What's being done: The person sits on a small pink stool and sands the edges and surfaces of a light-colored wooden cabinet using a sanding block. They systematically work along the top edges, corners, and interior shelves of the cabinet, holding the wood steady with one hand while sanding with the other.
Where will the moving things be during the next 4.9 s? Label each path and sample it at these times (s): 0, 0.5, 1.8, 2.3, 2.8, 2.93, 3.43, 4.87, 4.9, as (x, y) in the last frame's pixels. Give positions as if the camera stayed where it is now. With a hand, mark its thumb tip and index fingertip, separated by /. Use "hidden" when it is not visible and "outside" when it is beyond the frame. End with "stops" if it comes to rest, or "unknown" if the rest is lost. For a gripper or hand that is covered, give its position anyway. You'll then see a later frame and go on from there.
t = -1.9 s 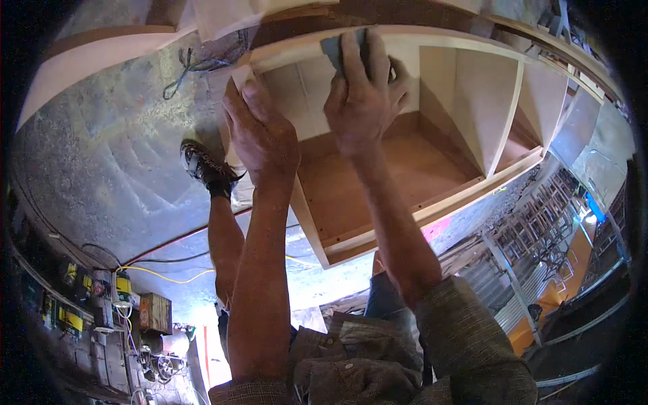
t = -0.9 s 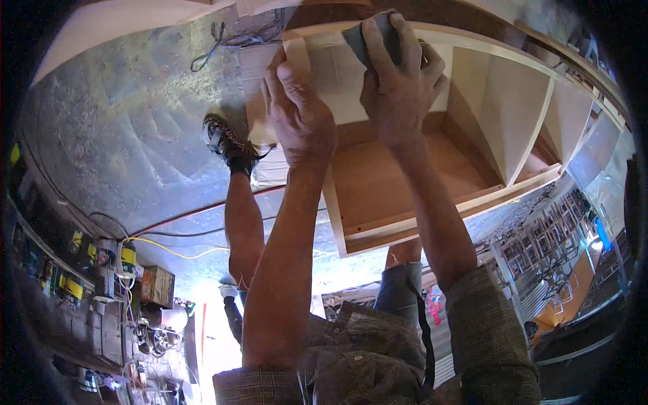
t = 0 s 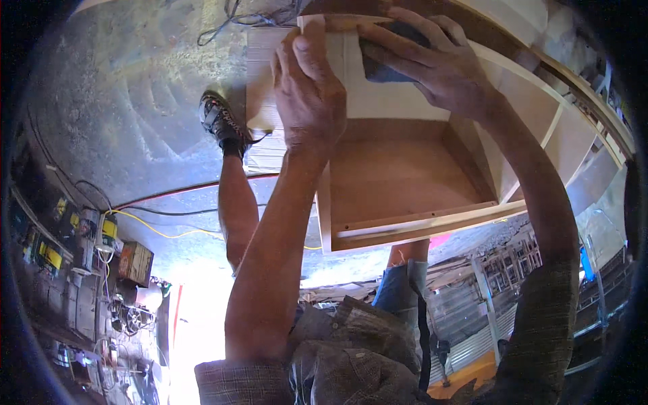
blue-gray sanding block: (395, 53) (351, 42) (378, 49) (360, 45) (543, 108) (447, 54) (411, 52) (549, 91) (550, 92)
light wooden cabinet: (420, 137) (422, 142) (422, 139) (431, 142) (431, 142) (430, 142) (443, 150) (471, 144) (472, 144)
left hand: (313, 48)/(309, 30) (308, 45)/(308, 25) (299, 44)/(302, 33) (305, 44)/(301, 42) (296, 43)/(299, 52) (296, 43)/(301, 52) (291, 45)/(292, 49) (322, 33)/(333, 5) (323, 32)/(334, 4)
right hand: (401, 72)/(364, 51) (382, 65)/(337, 32) (390, 61)/(347, 26) (379, 56)/(344, 35) (525, 115)/(541, 88) (442, 82)/(452, 38) (478, 95)/(500, 74) (530, 95)/(547, 81) (528, 94)/(547, 81)

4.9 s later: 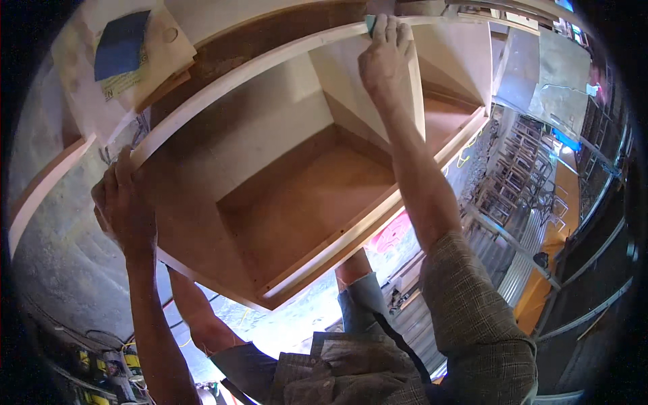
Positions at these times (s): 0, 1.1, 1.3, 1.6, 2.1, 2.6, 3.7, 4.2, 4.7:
blue-gray sanding block: (382, 26) (364, 36) (346, 32) (354, 28) (367, 23) (374, 19) (353, 47) (379, 42) (379, 39)
right hand: (361, 48)/(369, 18) (353, 53)/(364, 19) (346, 52)/(357, 20) (346, 47)/(357, 18) (356, 42)/(367, 16) (360, 36)/(370, 10) (357, 69)/(357, 34) (375, 52)/(360, 26) (375, 53)/(377, 20)

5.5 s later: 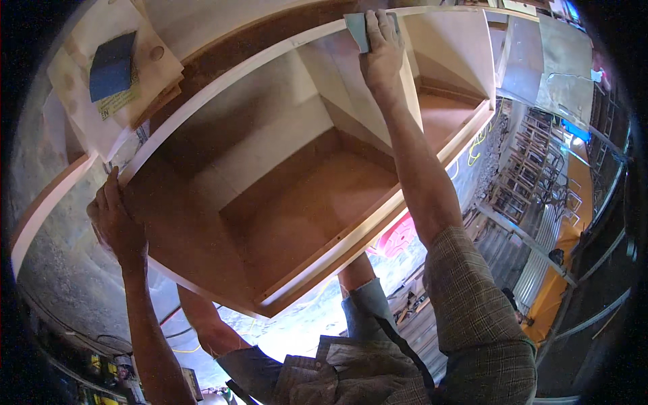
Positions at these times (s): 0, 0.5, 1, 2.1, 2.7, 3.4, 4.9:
blue-gray sanding block: (371, 31) (322, 48) (375, 25) (351, 41) (341, 53) (234, 99) (138, 147)
light wooden cabinet: (320, 154) (317, 157) (316, 157) (312, 154) (307, 159) (313, 159) (211, 225)
left hand: (121, 196)/(112, 170) (122, 195)/(110, 167) (125, 186)/(115, 166) (126, 191)/(115, 171) (127, 191)/(118, 172) (127, 187)/(118, 167) (141, 211)/(117, 210)
right hand: (350, 44)/(354, 15) (339, 58)/(324, 22) (363, 37)/(360, 10) (351, 53)/(346, 18) (349, 66)/(341, 29) (255, 116)/(235, 83) (133, 173)/(122, 132)

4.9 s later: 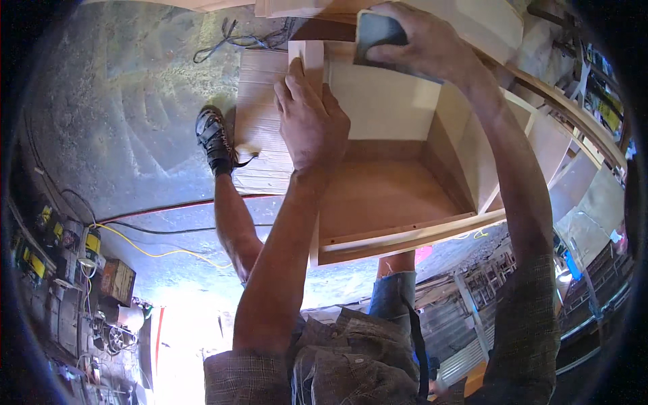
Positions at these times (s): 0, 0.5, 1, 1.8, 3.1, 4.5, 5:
blue-gray sanding block: (390, 43) (357, 33) (438, 48) (513, 97) (384, 26) (390, 50) (378, 53)
light wooden cabinet: (410, 154) (404, 126) (408, 115) (406, 104) (390, 131) (398, 130) (399, 131)
right hand: (367, 53)/(372, 14) (340, 51)/(352, 9) (412, 56)/(428, 21) (499, 75)/(514, 75) (375, 41)/(350, 4) (337, 46)/(343, 31) (330, 44)/(330, 31)

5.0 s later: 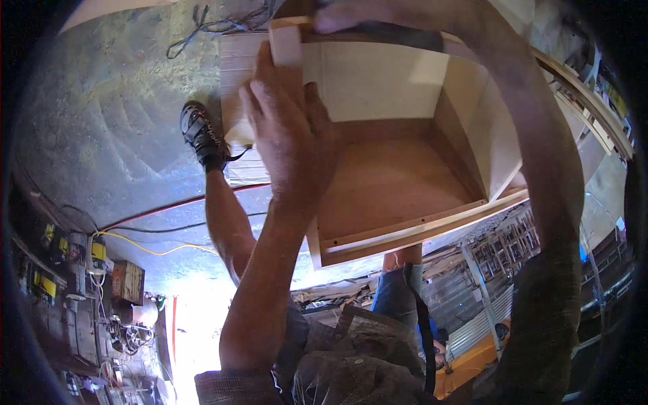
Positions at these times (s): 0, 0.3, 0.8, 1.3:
light wooden cabinet: (413, 139) (400, 135) (415, 137) (418, 138)
left hand: (318, 83)/(274, 50) (306, 92)/(265, 43) stops
right hand: (316, 25)/(316, 7) (330, 19)/(321, 3) (317, 9)/(339, 3) (325, 4)/(350, 2)

